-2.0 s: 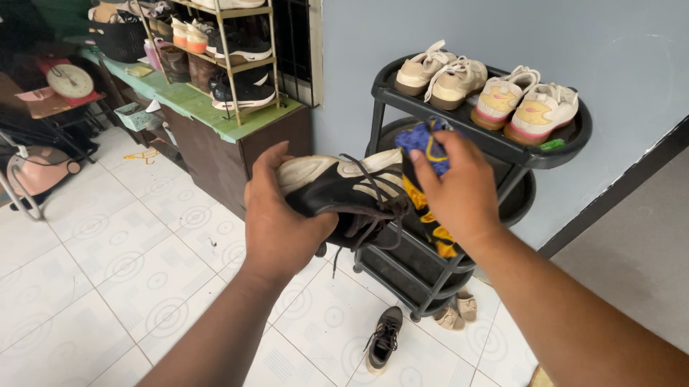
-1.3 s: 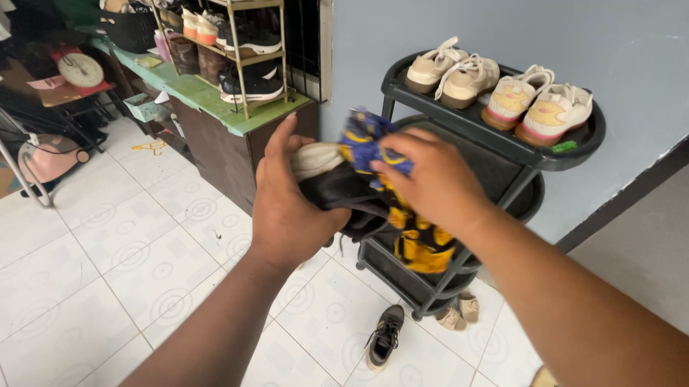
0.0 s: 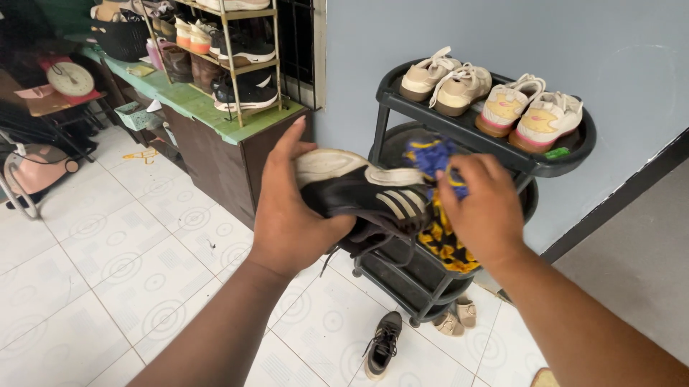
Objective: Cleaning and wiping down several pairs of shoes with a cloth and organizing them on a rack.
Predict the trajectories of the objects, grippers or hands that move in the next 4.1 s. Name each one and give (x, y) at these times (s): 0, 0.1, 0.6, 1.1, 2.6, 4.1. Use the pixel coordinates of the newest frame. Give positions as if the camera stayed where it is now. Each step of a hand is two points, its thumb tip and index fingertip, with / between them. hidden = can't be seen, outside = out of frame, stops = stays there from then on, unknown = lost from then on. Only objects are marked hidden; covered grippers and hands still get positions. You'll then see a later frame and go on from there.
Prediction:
black sneaker with white stripes: (364, 200) (367, 196) (372, 200) (343, 174) (352, 208) (369, 186)
blue, yellow and black patterned cloth: (441, 199) (462, 196) (456, 141) (372, 207) (409, 183) (430, 173)
left hand: (345, 218)/(301, 117) (335, 212)/(294, 123) (329, 206)/(346, 192) (311, 191)/(358, 203) (306, 212)/(347, 196) (337, 191)/(367, 194)
right hand: (437, 179)/(448, 166) (463, 168)/(479, 156) (455, 139)/(476, 123) (362, 253)/(382, 192) (413, 178)/(429, 134) (417, 178)/(428, 160)

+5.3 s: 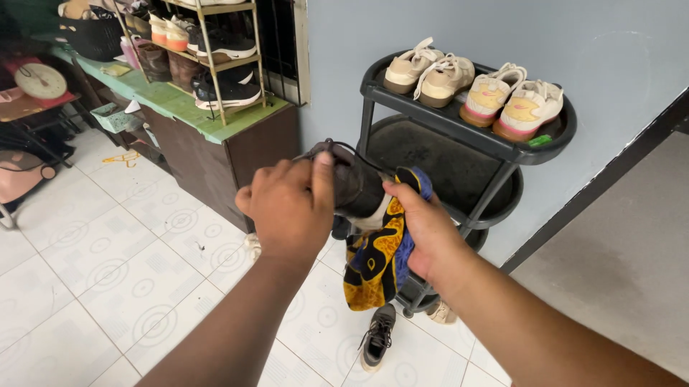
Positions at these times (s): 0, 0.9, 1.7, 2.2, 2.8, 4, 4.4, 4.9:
black sneaker with white stripes: (350, 188) (323, 193) (308, 170) (292, 169) (335, 181) (333, 193) (321, 174) (305, 164)
blue, yellow and black patterned cloth: (385, 245) (382, 157) (387, 183) (376, 134) (396, 189) (416, 166) (353, 152) (383, 202)
left hand: (317, 157)/(311, 173) (350, 165)/(370, 163) (376, 195)/(374, 169) (358, 187)/(351, 167) (337, 179)/(346, 165) (329, 193)/(313, 147) (322, 176)/(309, 131) (295, 158)/(272, 122)
right hand: (388, 181)/(384, 179) (389, 148)/(401, 133) (385, 141)/(386, 139) (387, 127)/(389, 118) (428, 136)/(424, 134) (441, 125)/(456, 118) (366, 207)/(352, 176) (383, 248)/(374, 222)

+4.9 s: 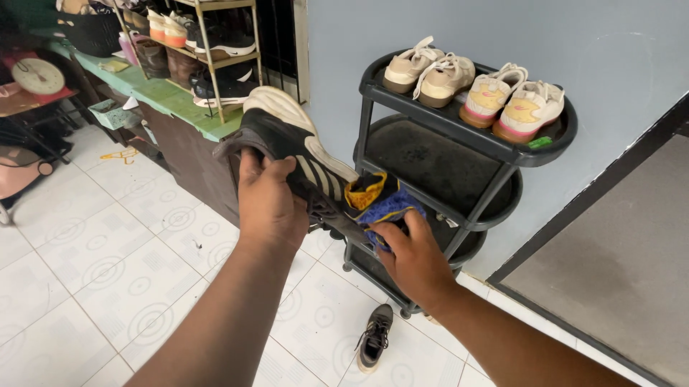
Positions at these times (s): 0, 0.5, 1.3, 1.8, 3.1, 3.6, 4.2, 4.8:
black sneaker with white stripes: (304, 167) (303, 164) (325, 164) (370, 239) (430, 188) (434, 182) (462, 189) (477, 198)
blue, yellow and black patterned cloth: (382, 204) (392, 237) (404, 263) (419, 303) (430, 269) (438, 253) (428, 244) (440, 246)
left hand: (293, 160)/(270, 123) (276, 159)/(260, 129) (295, 162)/(290, 142) (346, 220)/(359, 217) (422, 225)/(420, 204) (433, 199)/(431, 185) (447, 203)/(448, 167) (453, 217)/(460, 200)
right hand: (382, 251)/(373, 225) (390, 251)/(399, 231) (408, 223)/(408, 216) (422, 196)/(386, 235) (447, 195)/(430, 216) (437, 224)/(464, 226) (446, 217)/(471, 211) (454, 226)/(491, 210)

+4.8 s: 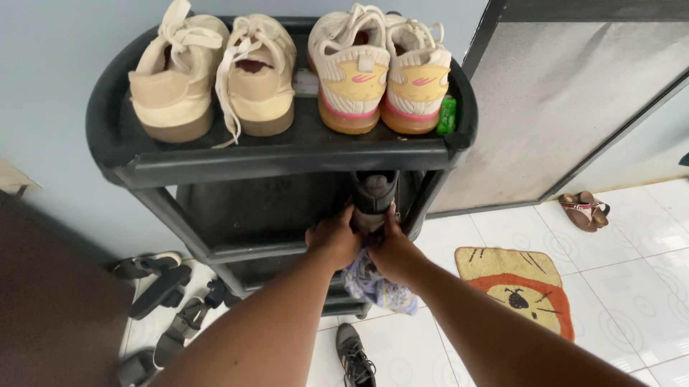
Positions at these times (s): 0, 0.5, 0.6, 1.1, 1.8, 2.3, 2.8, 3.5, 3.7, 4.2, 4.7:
black sneaker with white stripes: (354, 357) (354, 357) (354, 357) (354, 357) (354, 357) (354, 357) (354, 357) (343, 369) outside outside outside
blue, yellow and black patterned cloth: (377, 284) (365, 282) (370, 308) (402, 348) outside outside outside outside outside outside outside
left hand: (362, 235)/(352, 205) (358, 237)/(353, 212) (358, 235)/(352, 213) (337, 276)/(322, 246) outside outside outside outside outside outside outside
right hand: (374, 249)/(397, 203) (376, 268)/(382, 232) (381, 303)/(385, 266) (415, 321)/(422, 290) outside outside outside outside outside outside outside

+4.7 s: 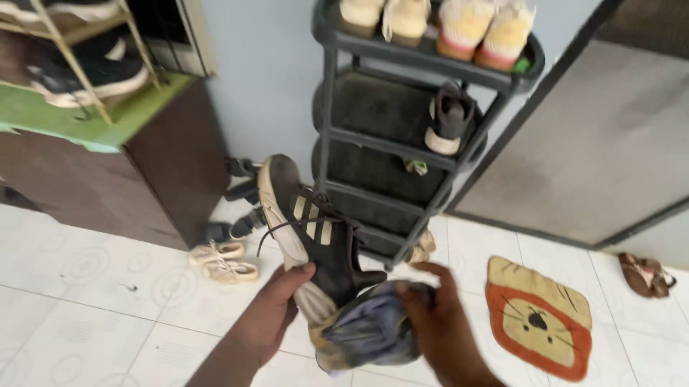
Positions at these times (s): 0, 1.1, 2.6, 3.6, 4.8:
black sneaker with white stripes: (312, 242) (233, 182) (208, 165) (188, 158) (277, 205)
blue, yellow and black patterned cloth: (371, 328) (319, 26) (184, 158) (282, 90) (274, 137)
left hand: (307, 263)/(318, 256) (179, 271)/(201, 218) (187, 203)/(209, 198) (166, 188)/(225, 185) (254, 242)/(185, 172)
right hand: (403, 282)/(411, 265) outside (223, 235)/(194, 157) (298, 142)/(317, 100) (295, 129)/(305, 66)

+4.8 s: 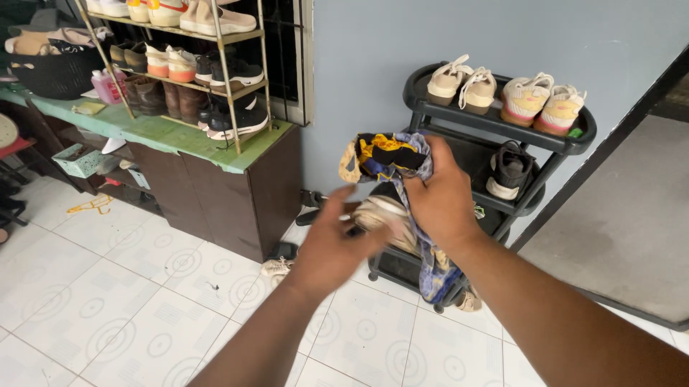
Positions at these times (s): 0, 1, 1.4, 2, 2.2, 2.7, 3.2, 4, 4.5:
black sneaker with white stripes: (382, 215) (348, 191) (344, 196) (355, 190) (360, 186) (353, 196) (372, 202) (367, 183) (356, 181)
blue, yellow and black patterned cloth: (396, 172) (354, 176) (379, 206) (404, 180) (391, 208) (388, 204) (435, 196) (456, 165) (387, 214)
left hand: (395, 220)/(342, 187) (315, 198)/(316, 200) (323, 206)/(313, 203) (334, 200)/(316, 202) (339, 202)/(326, 203) (339, 207)/(317, 205) (343, 213)/(321, 210) (335, 195)/(318, 199) (322, 191)/(319, 198)
right hand: (409, 169)/(420, 137) (339, 234)/(357, 160) (380, 213)/(372, 176) (412, 203)/(432, 146) (396, 202)/(404, 155) (403, 205)/(404, 158) (450, 175)/(460, 132) (441, 183)/(472, 138) (420, 225)/(394, 192)

